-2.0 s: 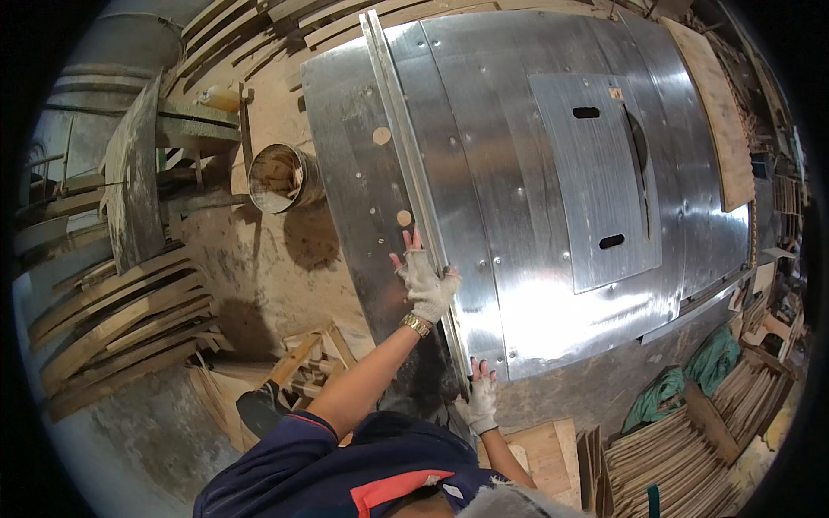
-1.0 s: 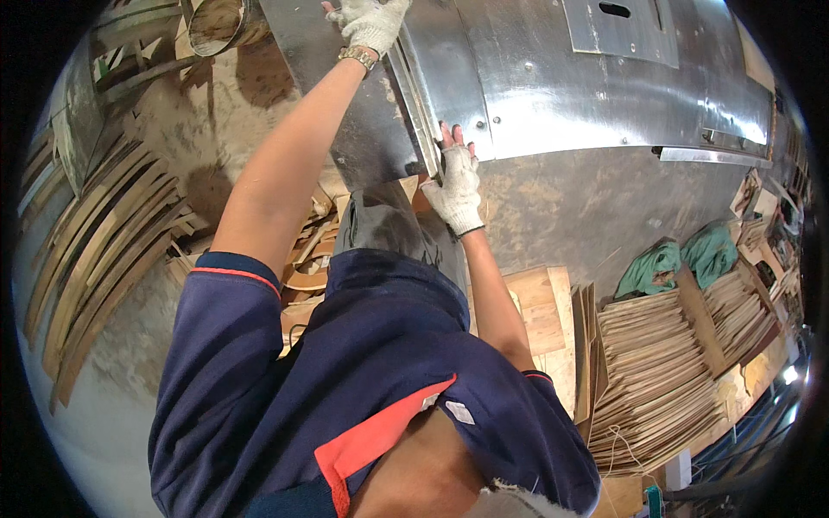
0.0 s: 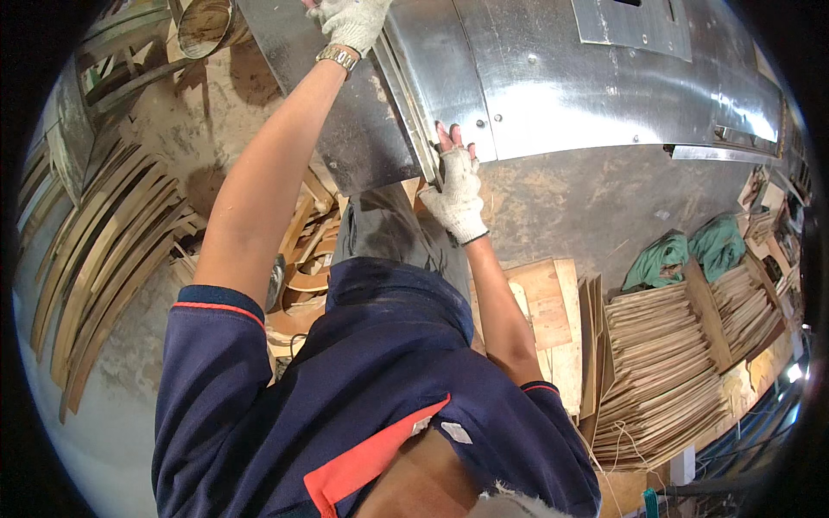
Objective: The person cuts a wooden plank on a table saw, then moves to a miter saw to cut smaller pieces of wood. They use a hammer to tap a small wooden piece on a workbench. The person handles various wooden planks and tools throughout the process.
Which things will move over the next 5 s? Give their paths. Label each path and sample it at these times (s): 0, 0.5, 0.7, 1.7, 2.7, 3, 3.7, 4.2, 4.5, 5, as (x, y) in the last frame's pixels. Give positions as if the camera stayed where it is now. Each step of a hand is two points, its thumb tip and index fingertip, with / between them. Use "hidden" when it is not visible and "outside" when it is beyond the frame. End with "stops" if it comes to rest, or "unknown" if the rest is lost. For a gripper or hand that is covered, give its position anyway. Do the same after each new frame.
long metal saw fence: (380, 45) (382, 43) (385, 45) (388, 48) (370, 15) outside stops
left hand: outside outside outside outside (360, 18)/(319, 23) (396, 125)/(371, 132) (725, 123)/(736, 117) (716, 173)/(712, 155) (716, 204)/(709, 191) (755, 160)/(768, 137)
right hand: (423, 181)/(438, 130) (424, 183)/(437, 127) (437, 180)/(449, 141) (465, 152)/(455, 153) (547, 262)/(539, 261) (563, 247)/(556, 244) (723, 178)/(716, 174) unknown

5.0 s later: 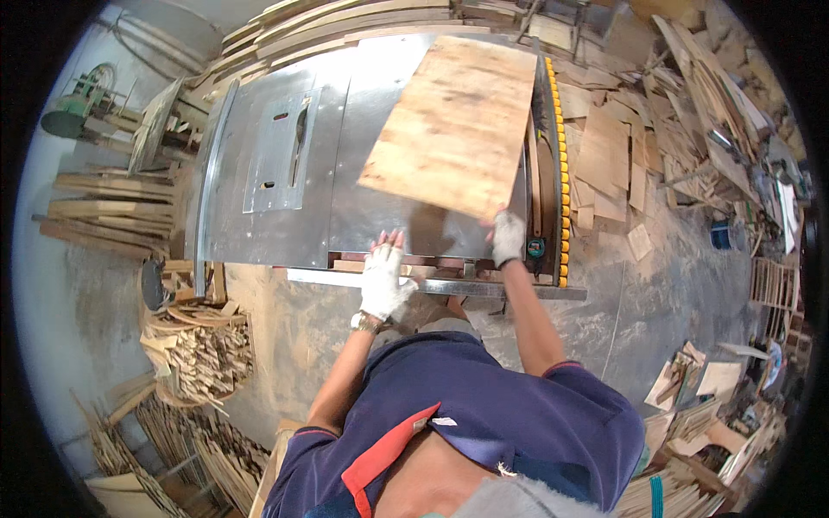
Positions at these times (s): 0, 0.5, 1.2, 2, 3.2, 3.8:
large plywood board: (456, 127) (388, 255) (277, 313) (306, 271) (255, 225) (265, 201)
left hand: (417, 276)/(401, 233) (354, 323)/(343, 300) (219, 349)/(226, 356) (261, 307)/(268, 317) (269, 263)/(251, 247) (286, 254)/(269, 218)
right hand: (503, 205)/(494, 221) (389, 372)/(383, 358) (405, 273)/(404, 276) (444, 274)/(442, 267) (363, 278)/(390, 251) (360, 256)/(388, 227)

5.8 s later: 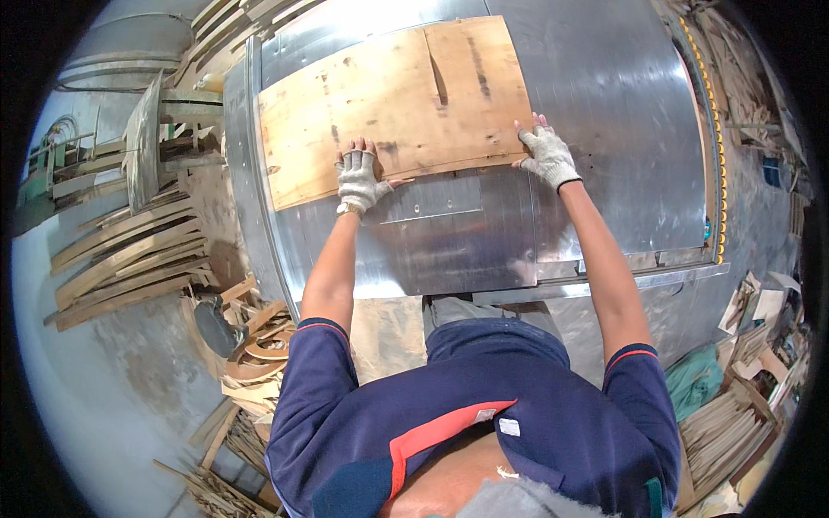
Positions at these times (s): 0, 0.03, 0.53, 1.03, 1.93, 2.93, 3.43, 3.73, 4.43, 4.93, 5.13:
large plywood board: (395, 110) (400, 113) (401, 104) (397, 98) (369, 53) (326, 169) (337, 224) (444, 251) (516, 305) (685, 309) (750, 312)
narrow plywood offcut: hidden hidden hidden hidden (490, 42) (567, 209) (802, 231) hidden hidden hidden hidden
left hand: (401, 187)/(370, 143) (401, 186)/(371, 142) (399, 162)/(371, 120) (395, 144)/(371, 105) (396, 70)/(373, 43) (347, 268)/(330, 259) (392, 346)/(381, 338) (429, 383)/(424, 370) (485, 385)/(497, 374) (555, 371)/(572, 353) (562, 370)/(579, 348)
right hand: (518, 172)/(518, 128) (519, 172)/(518, 128) (513, 143)/(512, 103) (508, 126)/(506, 88) (524, 90)/(554, 84) (577, 252)/(570, 251) (649, 236)/(608, 218) (500, 387)/(488, 365) (564, 388)/(557, 380) (706, 387)/(705, 381) (741, 378)/(743, 369)

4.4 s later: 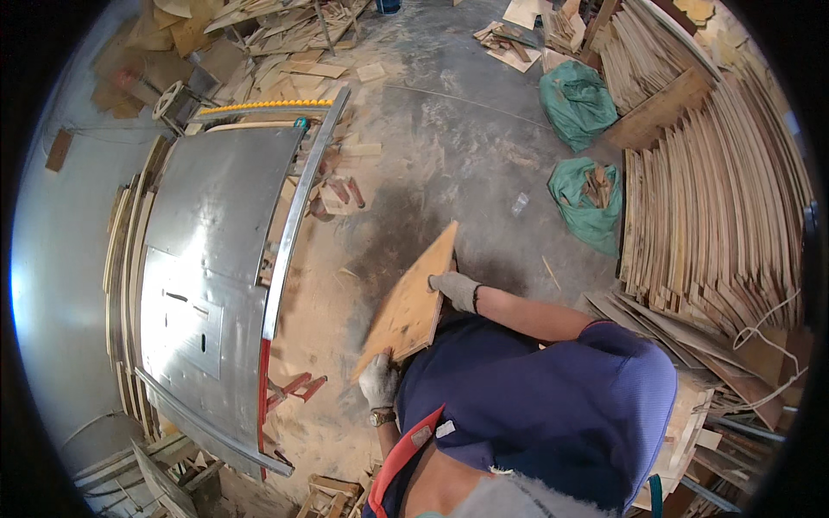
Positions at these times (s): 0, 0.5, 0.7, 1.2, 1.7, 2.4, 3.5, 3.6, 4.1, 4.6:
large plywood board: (409, 304) (491, 87) (501, 16) (474, 38) stops
left hand: (394, 365)/(385, 349) (387, 289)/(365, 268) (392, 281)/(370, 260) (372, 286)/(355, 267) (331, 302)/(327, 286) (350, 335)/(333, 325) (256, 352)/(237, 339) (265, 354)/(244, 340) (367, 305)/(357, 284) (394, 199)/(387, 194)
right hand: (427, 280)/(430, 286) (505, 82)/(502, 86) (510, 34)/(504, 34) (478, 263)/(486, 265) (465, 333)/(471, 339) (409, 371)/(430, 360) (416, 376)/(435, 368) (415, 375)/(434, 367) (444, 340)/(444, 344) (489, 276)/(492, 280)

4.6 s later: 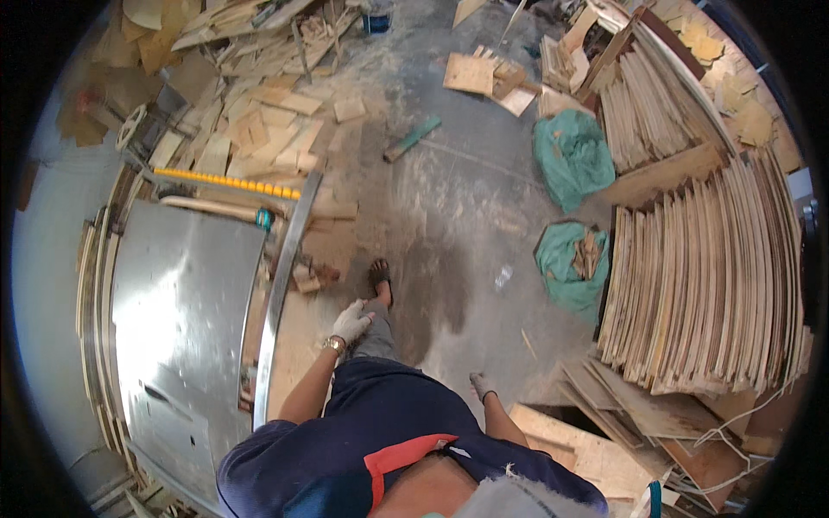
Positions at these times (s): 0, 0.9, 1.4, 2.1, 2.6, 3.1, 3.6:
green wooden plank: (412, 139) (412, 139) (412, 139) (432, 149) (517, 53) (510, 58) (510, 58)
left hand: (373, 314)/(365, 302) (401, 129)/(387, 134) (388, 155)/(367, 159) (380, 148)/(362, 152) (394, 108)/(387, 118) (347, 140)/(339, 145) (399, 122)/(396, 124)
right hand: (469, 373)/(472, 374) (474, 200)/(478, 208) (416, 158)/(423, 165) (421, 131)/(431, 141) (513, 49)/(520, 60) (428, 236)/(430, 252) (470, 228)/(472, 238)

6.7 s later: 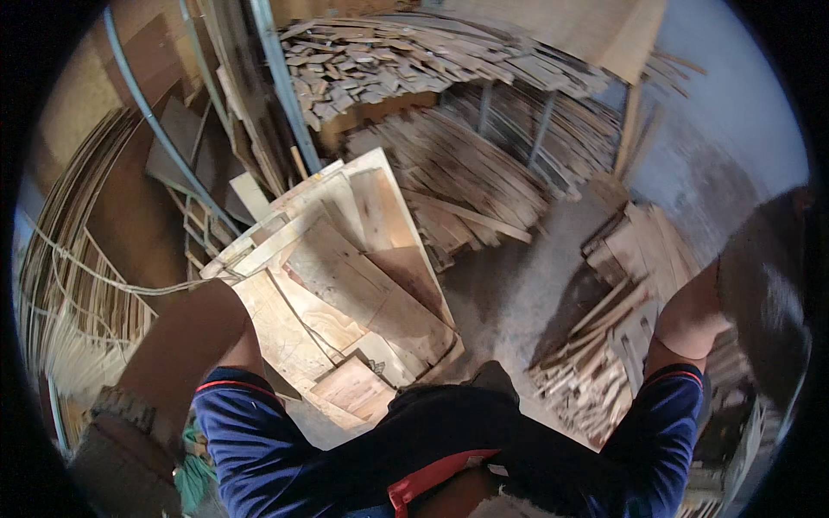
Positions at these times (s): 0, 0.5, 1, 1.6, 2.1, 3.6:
thin wooden slat: hidden hidden (356, 25) (369, 13) (373, 32) outside

